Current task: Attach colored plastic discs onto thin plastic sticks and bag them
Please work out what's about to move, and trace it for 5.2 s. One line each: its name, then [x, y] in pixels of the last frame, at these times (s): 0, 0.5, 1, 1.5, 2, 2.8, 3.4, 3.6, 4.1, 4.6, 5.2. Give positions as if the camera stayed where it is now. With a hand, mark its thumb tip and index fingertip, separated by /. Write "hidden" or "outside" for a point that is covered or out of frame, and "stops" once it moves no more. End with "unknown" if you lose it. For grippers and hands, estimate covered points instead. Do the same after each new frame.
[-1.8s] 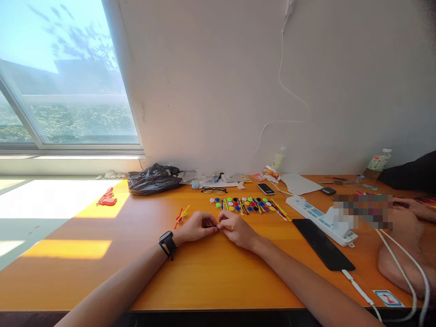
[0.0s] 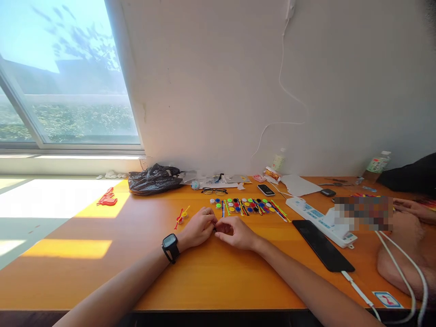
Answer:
green plastic disc: [219, 206] [219, 206] [219, 206] hidden hidden [215, 214] [219, 222] [221, 226] [222, 227] [220, 225] [220, 223]
green plastic stick: [223, 209] [223, 209] [223, 209] [223, 209] [223, 209] [223, 209] [221, 211] [221, 211] [218, 212] [216, 219] hidden
white plastic stick: [227, 208] [227, 208] [227, 208] [227, 208] [225, 217] stops
left hand: [213, 224]/[215, 230] [206, 223]/[212, 224] [211, 226]/[219, 222] [222, 225]/[227, 206] [219, 225]/[227, 209] [215, 218]/[219, 220] [226, 228]/[224, 225] [230, 233]/[227, 231] [229, 236]/[225, 233] [228, 226]/[226, 228] [230, 224]/[227, 230]
right hand: [217, 236]/[218, 236] [228, 227]/[224, 227] [223, 224]/[222, 216] [225, 222]/[227, 220] [227, 222]/[228, 224] [230, 218]/[229, 220] [228, 216]/[226, 217] [226, 217]/[223, 212] [222, 217]/[222, 219] [223, 220]/[218, 220] [226, 220]/[225, 222]

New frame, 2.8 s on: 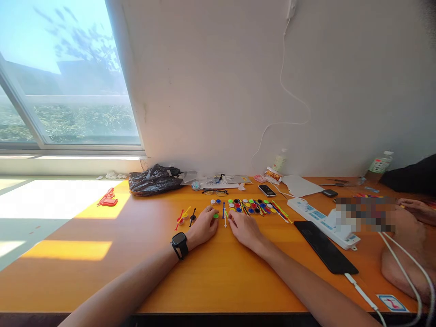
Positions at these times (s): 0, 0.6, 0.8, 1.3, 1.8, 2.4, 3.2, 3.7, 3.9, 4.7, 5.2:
green plastic disc: [216, 215] [219, 223] [222, 227] [222, 228] [221, 226] [221, 225] [222, 223] [221, 218] [221, 216] [222, 211] [222, 211]
green plastic stick: [223, 211] [222, 212] [221, 211] [219, 213] [216, 220] hidden hidden hidden [216, 215] [220, 208] [220, 208]
left hand: [216, 218]/[220, 220] [226, 229]/[225, 226] [231, 234]/[228, 232] [230, 237]/[226, 234] [229, 227]/[227, 229] [231, 225]/[228, 231] [232, 225]/[230, 229] [231, 222]/[231, 227] [229, 222]/[227, 219] [226, 215]/[224, 214] [226, 215]/[223, 214]
right hand: [231, 219]/[230, 221] [229, 217]/[227, 218] [227, 218]/[224, 213] [223, 218]/[223, 220] [224, 221]/[219, 221] [227, 221]/[225, 223] [226, 223]/[224, 222] [227, 220]/[224, 220] [227, 216]/[225, 216] [231, 204]/[226, 206] [236, 198]/[239, 221]

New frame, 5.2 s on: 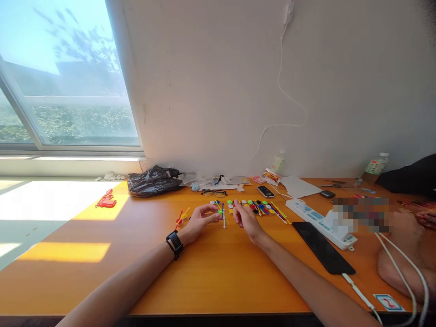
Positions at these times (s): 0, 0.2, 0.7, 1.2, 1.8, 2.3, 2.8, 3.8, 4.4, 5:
green plastic disc: [221, 212] [220, 211] [220, 212] [213, 217] [201, 217] [191, 216] stops
green plastic stick: [219, 209] [219, 209] [219, 210] [213, 216] [205, 217] [191, 217] stops
white plastic stick: [224, 221] [224, 221] [224, 221] [224, 221] [224, 221] hidden hidden hidden [222, 215] [219, 213]
left hand: [225, 215]/[222, 215] [224, 215]/[222, 214] [223, 216]/[224, 211] [218, 210]/[220, 214] [211, 218]/[207, 214] [221, 228]/[230, 217] [218, 223]/[222, 205] [216, 219]/[218, 221] [217, 222]/[222, 224] [220, 224]/[225, 224]
right hand: [235, 199]/[238, 222] [233, 201]/[236, 222] [227, 208]/[226, 216] [223, 214]/[224, 220] [222, 228]/[217, 221] [222, 231]/[215, 225] [221, 232]/[216, 227] [232, 224]/[220, 222] [229, 218]/[222, 219] [225, 216]/[221, 215]

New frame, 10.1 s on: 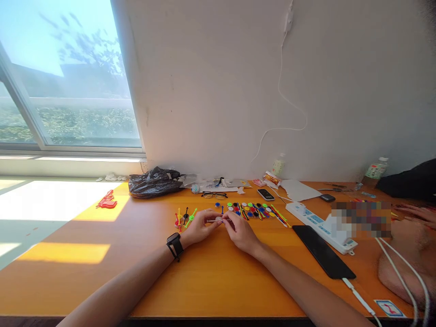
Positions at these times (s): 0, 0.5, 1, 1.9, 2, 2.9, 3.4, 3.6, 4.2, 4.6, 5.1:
left hand: [223, 221]/[226, 221] [223, 222]/[226, 224] [221, 223]/[224, 224] [223, 221]/[223, 224] [223, 221]/[223, 223] [222, 220]/[223, 221] [220, 220]/[217, 214] [220, 221]/[220, 214] [221, 220]/[222, 218] stops

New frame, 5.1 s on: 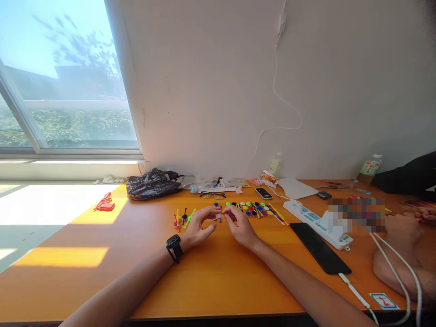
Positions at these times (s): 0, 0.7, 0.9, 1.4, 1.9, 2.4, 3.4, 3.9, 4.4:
white plastic disc: [218, 215] [219, 216] [217, 212] [214, 210] [211, 208] [202, 201] [196, 212] [192, 218] [192, 218]
white plastic stick: [220, 214] [219, 217] [217, 213] [214, 210] [212, 208] [202, 201] [196, 212] [192, 218] [192, 218]
left hand: [218, 222]/[222, 216] [221, 217]/[218, 217] [219, 214]/[216, 213] [217, 210]/[214, 209] [212, 207]/[211, 204] [203, 197]/[202, 200] [209, 221]/[214, 217] [219, 228]/[222, 222] unknown
right hand: [224, 214]/[223, 217] [232, 208]/[229, 196] [232, 206]/[236, 233] [227, 210]/[228, 236] [224, 212]/[226, 236] [223, 214]/[226, 239] [219, 231]/[217, 231] [220, 232]/[217, 230] [216, 237]/[212, 231]

